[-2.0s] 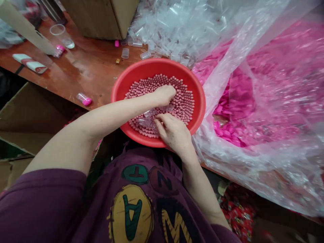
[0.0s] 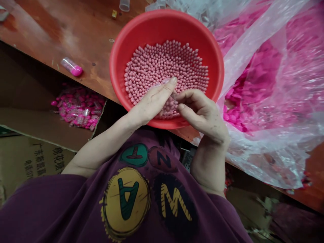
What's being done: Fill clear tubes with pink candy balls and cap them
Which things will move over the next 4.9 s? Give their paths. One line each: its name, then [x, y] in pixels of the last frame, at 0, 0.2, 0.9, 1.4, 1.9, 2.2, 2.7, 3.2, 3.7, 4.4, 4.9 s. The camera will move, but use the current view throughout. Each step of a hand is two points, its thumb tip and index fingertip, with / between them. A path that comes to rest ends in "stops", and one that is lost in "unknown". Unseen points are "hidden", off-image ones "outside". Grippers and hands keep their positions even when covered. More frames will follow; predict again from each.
clear plastic tube: [173, 99] [171, 104] [159, 101] [166, 93] [171, 86] [168, 83] [168, 86] [169, 86] [167, 89] [166, 91] [165, 94]
pink tube cap: hidden hidden hidden hidden [181, 72] [177, 76] [174, 80] [175, 79] [175, 83] [175, 85] [174, 89]
left hand: [178, 75]/[174, 101] [178, 78]/[174, 102] [177, 91]/[174, 95] [163, 66]/[174, 81] [172, 95]/[181, 77] [176, 88]/[180, 84] [174, 86]/[181, 84] [176, 87]/[182, 85] [177, 85]/[179, 85] [174, 90]/[178, 89] [173, 92]/[177, 93]
right hand: [176, 106]/[173, 102] [173, 109]/[177, 105] [262, 108]/[257, 109] [233, 102]/[232, 104] [186, 74]/[182, 64] [184, 79]/[178, 71] [181, 82]/[175, 85] [184, 82]/[176, 82] [187, 88]/[188, 71] [160, 100]/[176, 75] [163, 97]/[170, 82]

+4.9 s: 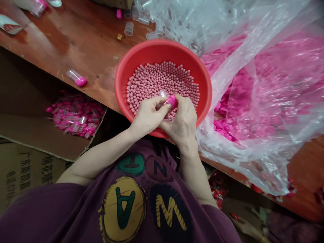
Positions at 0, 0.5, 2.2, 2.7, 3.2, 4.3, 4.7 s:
clear plastic tube: [163, 106] [164, 107] [162, 100] [90, 86] stops
pink tube cap: [172, 102] [173, 104] [168, 97] [98, 91] stops
clear plastic tube: hidden hidden hidden [154, 102] hidden [168, 108] [164, 107]
left hand: [171, 105]/[174, 106] [169, 108]/[174, 106] [176, 96]/[174, 95] [162, 86]/[159, 84] [161, 103]/[161, 104] [171, 100]/[172, 107] [172, 93]/[171, 103]
right hand: [162, 109]/[168, 96] [163, 113]/[169, 102] [154, 111]/[162, 93] [164, 103]/[160, 102] [180, 101]/[176, 96] [175, 110]/[171, 101] [176, 109]/[177, 107]

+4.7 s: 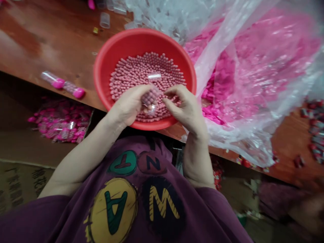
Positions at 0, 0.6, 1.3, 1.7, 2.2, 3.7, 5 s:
clear plastic tube: [150, 99] [149, 96] [156, 91] [155, 92] [153, 92] [153, 95] hidden
left hand: [156, 84]/[156, 94] [156, 85]/[157, 92] [155, 88]/[159, 87] [155, 89]/[159, 88] [155, 90]/[159, 88] [158, 94]/[160, 95] unknown
right hand: [162, 99]/[163, 97] [206, 110]/[203, 108] [161, 90]/[157, 82] [160, 89]/[160, 82] [163, 88]/[155, 83] [156, 97]/[158, 78] [154, 105]/[154, 105]

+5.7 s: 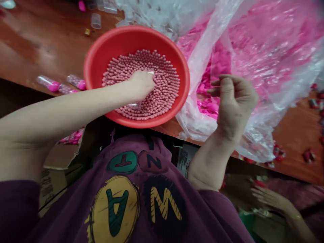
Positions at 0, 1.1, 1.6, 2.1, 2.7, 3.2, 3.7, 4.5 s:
pink tube cap: hidden hidden [177, 75] [153, 82] [154, 88] [153, 85] [152, 88] [151, 88]
left hand: [146, 91]/[149, 93] [146, 98]/[148, 88] [143, 84]/[150, 83] [145, 94]/[151, 86] [147, 100]/[155, 89] [146, 96]/[153, 87] [149, 93]/[154, 89] [148, 91]/[150, 86]
right hand: [221, 78]/[217, 76] [207, 101]/[208, 95] [175, 87]/[177, 72] [154, 88]/[152, 83] [157, 91]/[155, 87] [157, 88]/[154, 85] [153, 89]/[149, 87] [152, 92]/[148, 86]

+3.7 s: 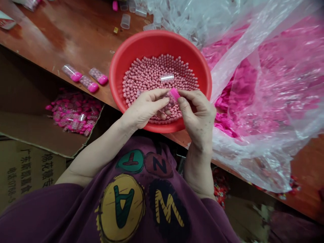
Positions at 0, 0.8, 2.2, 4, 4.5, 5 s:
clear plastic tube: [169, 101] [166, 99] [163, 100] [91, 76] stops
pink tube cap: [175, 95] [173, 95] [174, 97] [83, 72] stops
clear plastic tube: [167, 79] [167, 79] [167, 79] [170, 77] [174, 83] [178, 89]
left hand: [172, 100]/[178, 96] [171, 98]/[174, 93] [174, 101]/[174, 98] [171, 83]/[173, 75] [163, 78]/[167, 77] [175, 94]/[182, 93]
right hand: [179, 97]/[175, 94] [176, 99]/[173, 92] [169, 106]/[172, 87] [161, 105]/[159, 102] [162, 105]/[159, 105] [165, 106]/[161, 103]

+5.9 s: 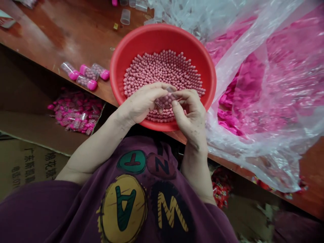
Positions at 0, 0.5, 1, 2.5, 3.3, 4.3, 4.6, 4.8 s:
clear plastic tube: [165, 101] [160, 104] [164, 92] [158, 92] [163, 99] [168, 92] stops
pink tube cap: hidden hidden hidden [164, 87] [174, 89] [177, 84] stops
left hand: [166, 94]/[175, 92] [173, 90]/[172, 95] [163, 62]/[170, 80] [171, 89]/[168, 90] [178, 87]/[173, 93] [177, 95]/[175, 87] [177, 90]/[178, 93] [176, 87]/[175, 97]
right hand: [173, 101]/[171, 96] [255, 110]/[258, 105] [223, 110]/[222, 106] [171, 94]/[164, 88] [158, 106]/[175, 77] [160, 103]/[179, 72] [164, 103]/[177, 70] [163, 102]/[175, 71]

